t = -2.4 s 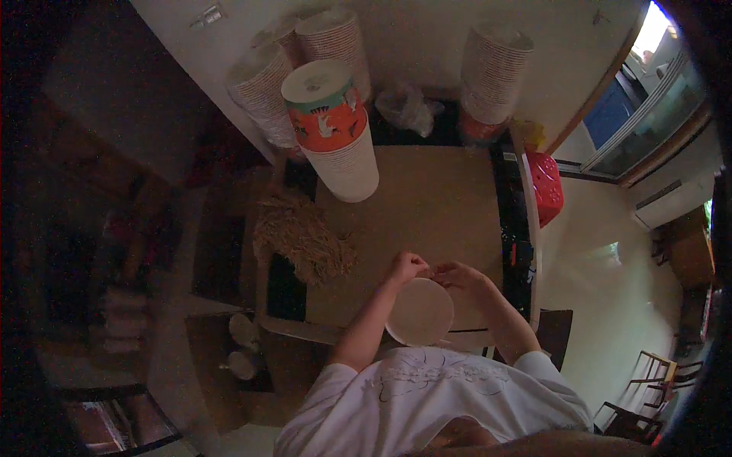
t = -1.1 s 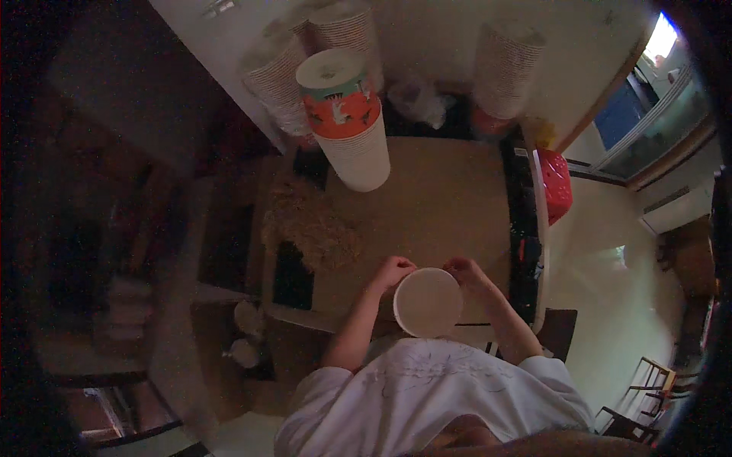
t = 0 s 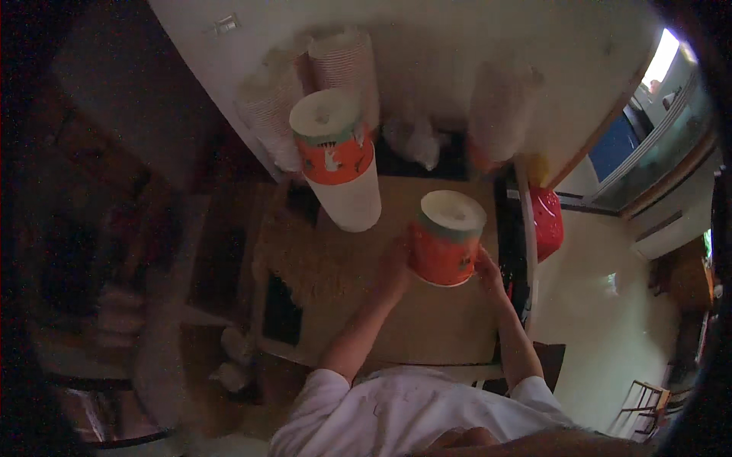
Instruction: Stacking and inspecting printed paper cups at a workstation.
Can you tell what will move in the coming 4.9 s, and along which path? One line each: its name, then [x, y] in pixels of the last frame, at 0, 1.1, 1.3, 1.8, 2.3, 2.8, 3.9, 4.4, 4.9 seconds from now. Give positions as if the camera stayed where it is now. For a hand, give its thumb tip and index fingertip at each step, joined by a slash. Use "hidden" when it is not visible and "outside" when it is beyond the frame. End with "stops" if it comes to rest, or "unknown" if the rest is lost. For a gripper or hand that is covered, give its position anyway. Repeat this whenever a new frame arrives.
orange and green printed paper cup: [447, 239] [427, 211] [428, 211] [428, 211] [440, 202] [427, 208] [403, 216] stops
left hand: [407, 247]/[410, 242] [389, 223]/[388, 213] [389, 221]/[385, 211] [388, 247]/[386, 237] [457, 217]/[457, 188] [437, 232]/[444, 202] [383, 283]/[385, 273] [398, 274]/[397, 268] [409, 279]/[410, 273]
right hand: [481, 259]/[474, 245] [448, 233]/[448, 224] [462, 234]/[460, 229] [461, 256]/[458, 253] [457, 241]/[461, 237] [445, 242]/[448, 240] [426, 288]/[429, 284] [424, 298]/[417, 276] [465, 303]/[486, 282]

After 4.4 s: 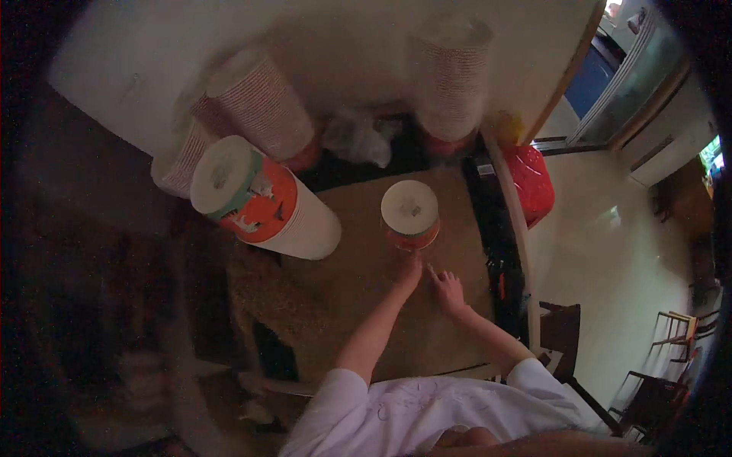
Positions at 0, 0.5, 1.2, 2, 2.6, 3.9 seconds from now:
orange and green printed paper cup: [244, 189] [244, 189] [244, 189] [244, 189] [307, 170] [304, 174]
left hand: [430, 268]/[428, 262] [439, 272]/[439, 267] [285, 418]/[295, 414] [159, 359]/[158, 346] [210, 305]/[211, 282] [235, 247]/[233, 239]
right hand: [454, 287]/[446, 269] [490, 287]/[508, 266] [431, 253]/[426, 250] [361, 176]/[361, 182] [348, 174]/[346, 177] [340, 184]/[338, 186]

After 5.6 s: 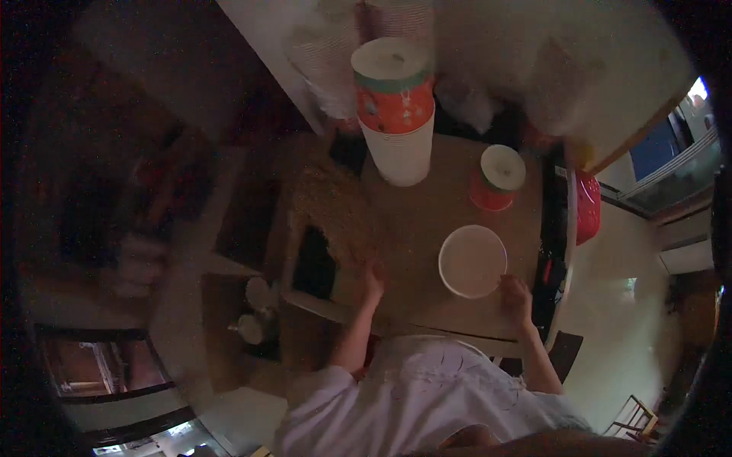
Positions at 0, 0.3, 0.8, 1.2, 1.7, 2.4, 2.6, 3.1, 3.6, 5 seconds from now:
orange and green printed paper cup: [472, 262] [482, 278] [482, 278] [482, 278] [482, 278] [482, 278] [482, 282] [470, 311] [468, 312] [457, 309]
short piece of twine: hidden hidden hidden hidden [420, 345] [524, 293] [535, 291] [481, 329] [465, 319] [456, 277]
left hand: [379, 268]/[366, 255] [391, 316]/[379, 288] [366, 261]/[354, 252] [365, 236]/[356, 231] [417, 345]/[415, 345] [409, 354]/[402, 354] [471, 267]/[478, 251] [447, 288]/[446, 283] [458, 320]/[457, 319] [446, 277]/[455, 269]
right hand: [507, 293]/[507, 288] [494, 333]/[499, 317] [496, 324]/[491, 314] [494, 327]/[494, 316] [433, 347]/[423, 342] [527, 301]/[517, 307] [534, 301]/[521, 301] [493, 330]/[481, 331] [469, 337]/[467, 327] [459, 285]/[457, 280]

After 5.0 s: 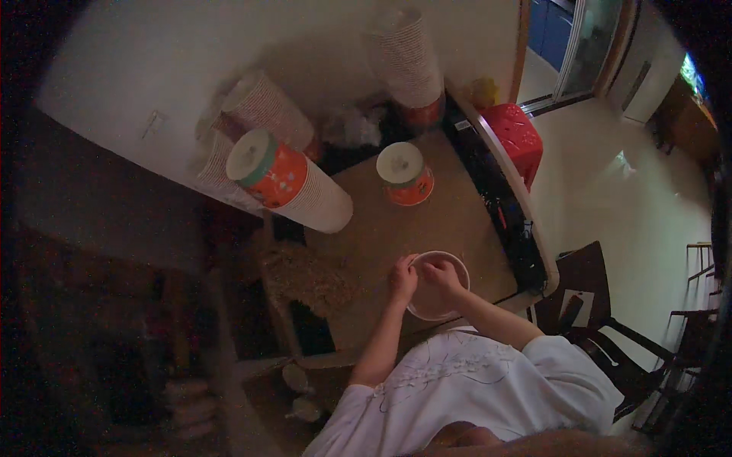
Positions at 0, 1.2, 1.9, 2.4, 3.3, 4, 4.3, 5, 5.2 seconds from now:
short piece of twine: [419, 262] [419, 262] [420, 260] [422, 261] [422, 260] [423, 260] [420, 266] [422, 282] [423, 282]
left hand: [411, 266]/[414, 256] [413, 267]/[415, 260] [412, 255]/[415, 252] [413, 258]/[416, 255] [414, 258]/[417, 256] [414, 254]/[419, 253] [414, 262]/[416, 259] [417, 279]/[416, 282] [419, 280]/[418, 284]
right hand: [424, 266]/[422, 264] [425, 268]/[421, 266] [426, 269]/[424, 268] [428, 269]/[424, 266] [426, 269]/[423, 269] [425, 266]/[424, 264] [425, 269]/[423, 269] [425, 283]/[425, 285] [426, 283]/[424, 286]

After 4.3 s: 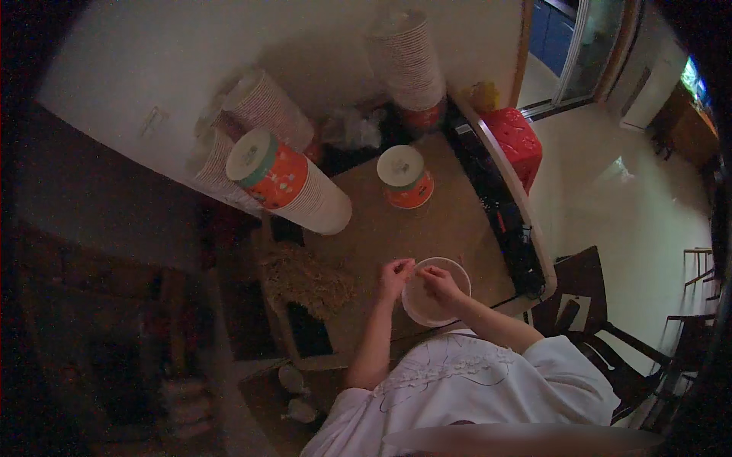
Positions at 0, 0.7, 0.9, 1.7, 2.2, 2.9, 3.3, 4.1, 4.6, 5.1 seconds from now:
short piece of twine: [416, 271] [419, 286] [420, 286] [421, 289] [420, 289] [421, 274] [418, 271] [416, 270] [414, 257] [408, 277]
left hand: [410, 267]/[413, 264] [414, 284]/[413, 287] [415, 285]/[414, 289] [415, 289]/[415, 291] [415, 290]/[414, 289] [408, 264]/[416, 260] [410, 264]/[419, 261] [412, 269]/[416, 267] [408, 247]/[409, 245] [406, 191]/[404, 183]
right hand: [422, 273]/[419, 274] [422, 288]/[422, 290] [423, 288]/[421, 290] [426, 288]/[426, 291] [422, 290]/[424, 290] [422, 275]/[420, 275] [421, 273]/[418, 272] [419, 273]/[417, 272] [439, 288]/[436, 284] [443, 195]/[445, 195]

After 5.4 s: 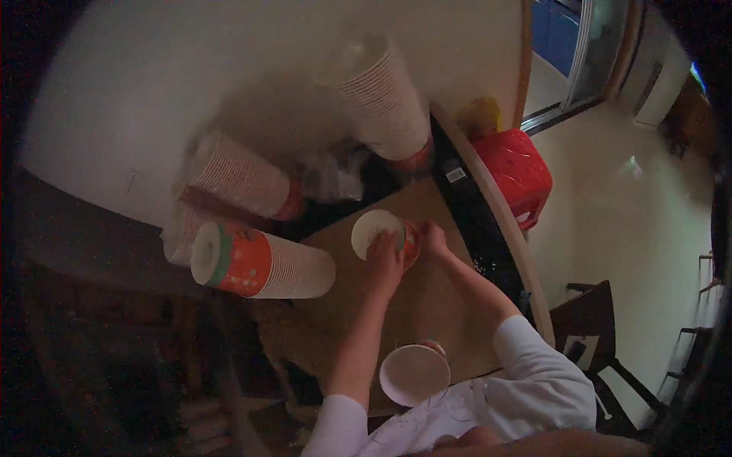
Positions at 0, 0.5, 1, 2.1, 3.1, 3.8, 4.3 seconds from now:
left hand: [402, 252]/[398, 234] [395, 257]/[391, 237] [396, 255]/[393, 235] [402, 237]/[398, 227] [416, 277]/[415, 269] [417, 270]/[416, 261] [416, 266]/[416, 262]
right hand: [422, 231]/[424, 228] [414, 234]/[415, 233] [417, 231]/[421, 232] [420, 265]/[422, 261] [413, 262]/[416, 266] [422, 257]/[424, 255] [412, 256]/[416, 258]

